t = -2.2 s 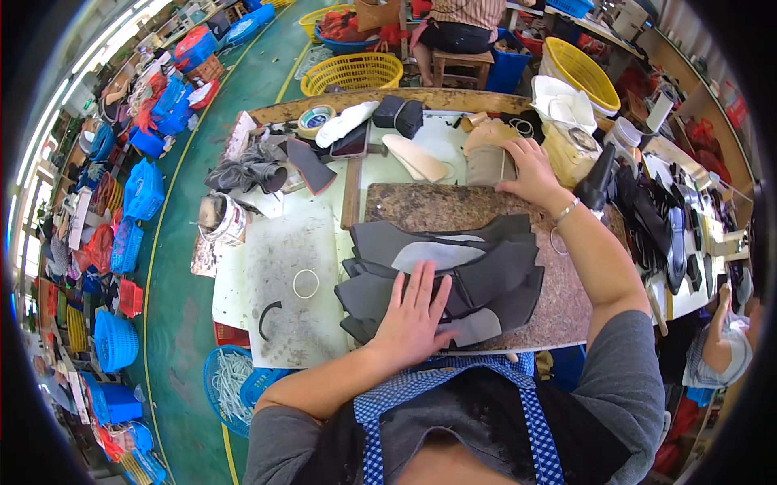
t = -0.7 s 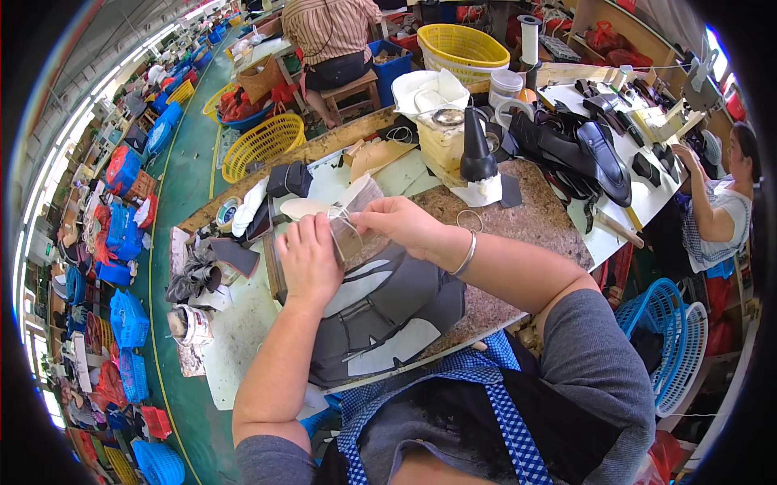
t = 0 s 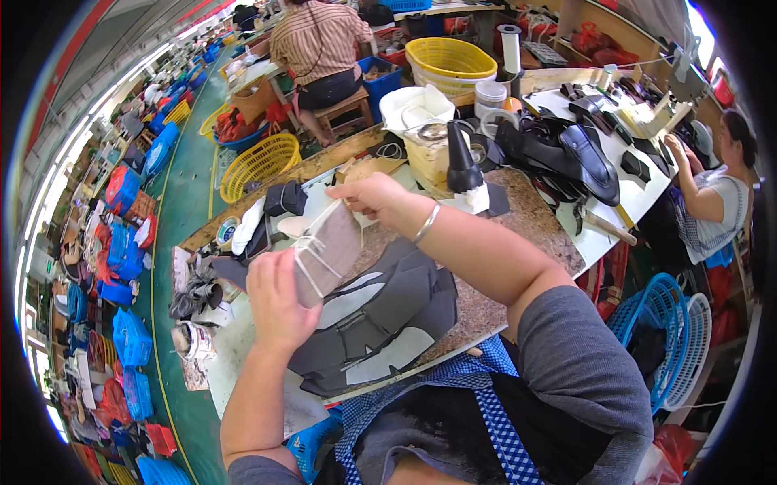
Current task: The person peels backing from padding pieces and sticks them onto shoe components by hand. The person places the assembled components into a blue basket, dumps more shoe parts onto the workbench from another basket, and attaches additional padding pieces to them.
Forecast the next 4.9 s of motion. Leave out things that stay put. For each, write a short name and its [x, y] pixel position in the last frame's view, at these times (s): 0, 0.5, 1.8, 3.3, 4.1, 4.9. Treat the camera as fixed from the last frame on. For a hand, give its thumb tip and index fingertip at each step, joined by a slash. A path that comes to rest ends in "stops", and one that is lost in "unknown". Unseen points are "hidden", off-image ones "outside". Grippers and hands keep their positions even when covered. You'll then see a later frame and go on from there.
stack of tan padding pieces: [325, 252] [304, 277] [286, 249] [340, 266] [351, 211] [357, 213]
white rubber band: [308, 245] [285, 280] [294, 253] [272, 311] [269, 258] hidden
left hand: [310, 294]/[295, 250] [306, 318]/[270, 275] [295, 274]/[312, 264] [270, 316]/[256, 339] [276, 264]/[263, 260] [388, 354]/[383, 327]
right hand: [327, 192]/[349, 193] [344, 239]/[359, 254] [327, 278]/[315, 259] [376, 242]/[365, 228] [374, 205]/[370, 190] [385, 219]/[387, 215]

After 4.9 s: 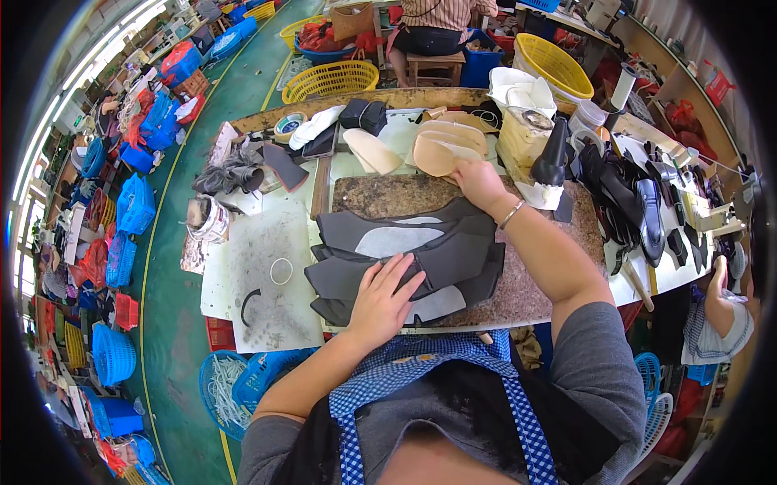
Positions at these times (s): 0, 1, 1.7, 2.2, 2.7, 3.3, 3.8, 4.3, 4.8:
white adhesive padding piece: [439, 158] [392, 244] [377, 259] [374, 260] [430, 274] [425, 280] [398, 285] [408, 278] [408, 276]
left hand: [412, 303]/[421, 274] [394, 265]/[395, 252] [411, 272]/[410, 271] [402, 275]/[403, 270] [399, 274]/[404, 287] [397, 292]/[416, 288] [362, 275]/[384, 269] [400, 300]/[392, 285] [398, 301]/[400, 287]
right hand: [455, 175]/[458, 172] [412, 267]/[405, 255] [422, 269]/[424, 263] [419, 275]/[413, 267] [463, 239]/[445, 243] [445, 291]/[449, 264] [430, 296]/[420, 293] [431, 299]/[425, 294] [425, 305]/[421, 285]

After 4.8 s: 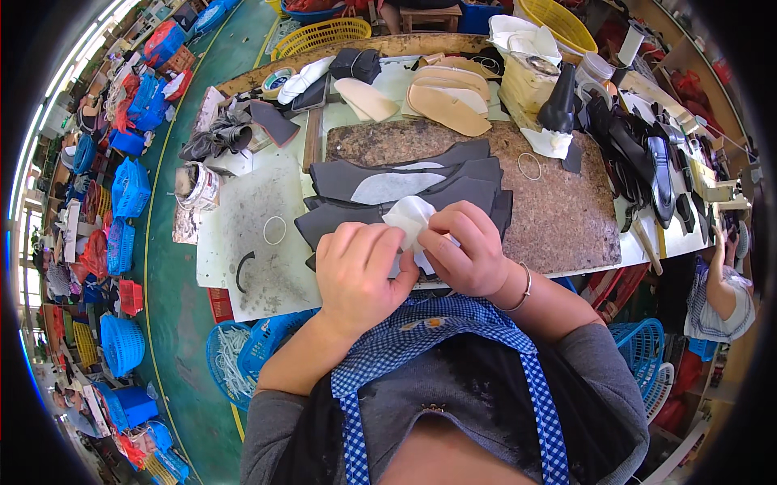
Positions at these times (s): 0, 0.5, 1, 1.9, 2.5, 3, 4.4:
white adhesive padding piece: [410, 223] [510, 231] hidden hidden hidden hidden hidden
white adhesive padding piece: hidden hidden [451, 109] [416, 197] [381, 185] [372, 176] [389, 216]
left hand: [400, 252]/[401, 236] [408, 229]/[402, 219] [442, 241]/[439, 230] [402, 207]/[394, 184] [390, 197]/[397, 185] [392, 192]/[390, 191] [390, 227]/[398, 211]
right hand: [430, 256]/[425, 232] [524, 245]/[525, 196] [488, 163]/[496, 149] [441, 176]/[438, 160] [414, 199]/[402, 178] [409, 193]/[408, 183] [443, 206]/[433, 193]

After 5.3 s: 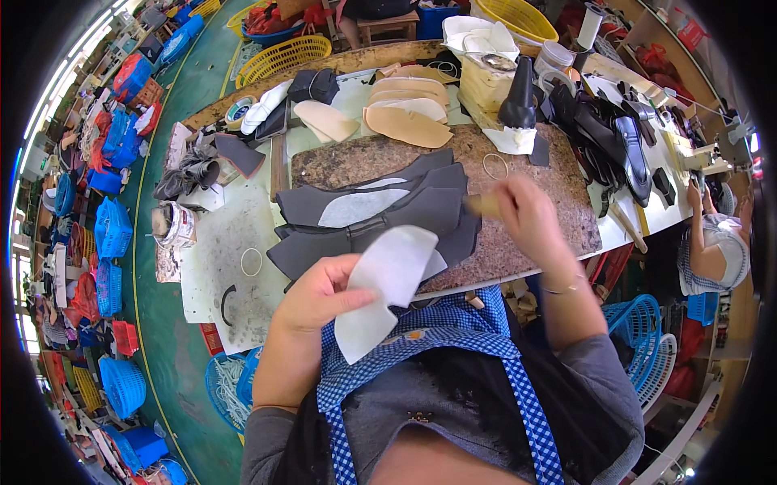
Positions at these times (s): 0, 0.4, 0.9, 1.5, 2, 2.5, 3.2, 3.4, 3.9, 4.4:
white adhesive padding piece: [384, 286] [395, 241] [366, 245] [370, 246] [365, 244] [373, 245] [364, 294] [362, 306] [245, 368] [326, 371]
stack of dark shoe components with white padding: [374, 218] [374, 218] [374, 218] [374, 218] [374, 218] [374, 218] [383, 288] [306, 290] [246, 373] [303, 376]
left hand: [371, 294]/[388, 272] [392, 242]/[415, 232] [341, 250]/[345, 229] [354, 253]/[334, 243] [354, 251]/[335, 242] [372, 208]/[346, 163] [407, 322]/[340, 279] [331, 322]/[289, 295] [291, 410]/[253, 419] [311, 402]/[290, 395]
right hand: [499, 201]/[500, 185] [420, 293]/[409, 277] [413, 230]/[401, 225] [392, 242]/[406, 234] [398, 242]/[410, 211] [417, 331]/[416, 315] [434, 286]/[413, 263] [335, 276]/[335, 269] [283, 401]/[262, 382] [299, 386]/[299, 373]

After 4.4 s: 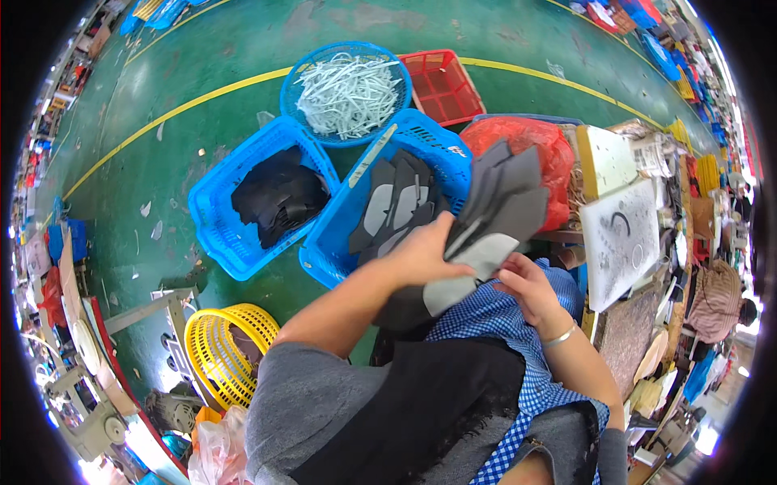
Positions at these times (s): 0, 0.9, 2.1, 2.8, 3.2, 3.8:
white adhesive padding piece: [471, 269] [400, 210] [400, 210] hidden hidden hidden
stack of dark shoe components with white padding: [471, 242] [407, 212] stops
blue plastic basket: [265, 198] [265, 198] [250, 205] [706, 197] [705, 355] [734, 318]
pile of black shoe parts: [279, 196] [279, 196] [263, 206] [607, 134] [672, 323] [708, 301]
left hand: [469, 277]/[454, 228] [287, 241]/[302, 259] [230, 235]/[239, 237] [401, 197]/[405, 135] unknown
right hand: [503, 270]/[495, 253] [590, 346]/[578, 346] [594, 331]/[580, 325] [652, 298]/[644, 267] [648, 455]/[659, 437] [688, 400]/[691, 386]

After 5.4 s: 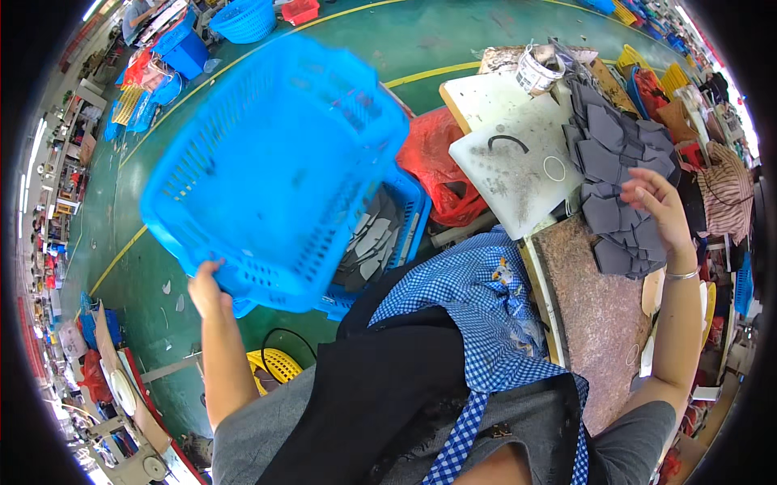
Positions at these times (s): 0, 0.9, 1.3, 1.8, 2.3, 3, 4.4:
blue plastic basket: [277, 176] [395, 219] [617, 275] stops
dark gray shoe component: hidden hidden hidden [579, 314] [602, 322] stops
white adhesive padding piece: hidden [644, 283] [644, 292] [643, 293] [634, 327] [637, 294] [568, 320]
left hand: [214, 262]/[211, 251] [341, 196]/[327, 185] [615, 228]/[624, 202] [559, 331]/[580, 325] [632, 337]/[633, 336] [631, 316]/[637, 315] [564, 304]/[559, 293]
right hand: [641, 190]/[634, 171] [634, 295]/[648, 294] [634, 310]/[645, 310] [626, 321]/[627, 319] [632, 346]/[642, 346] [637, 326]/[643, 327] [585, 335]/[589, 340]

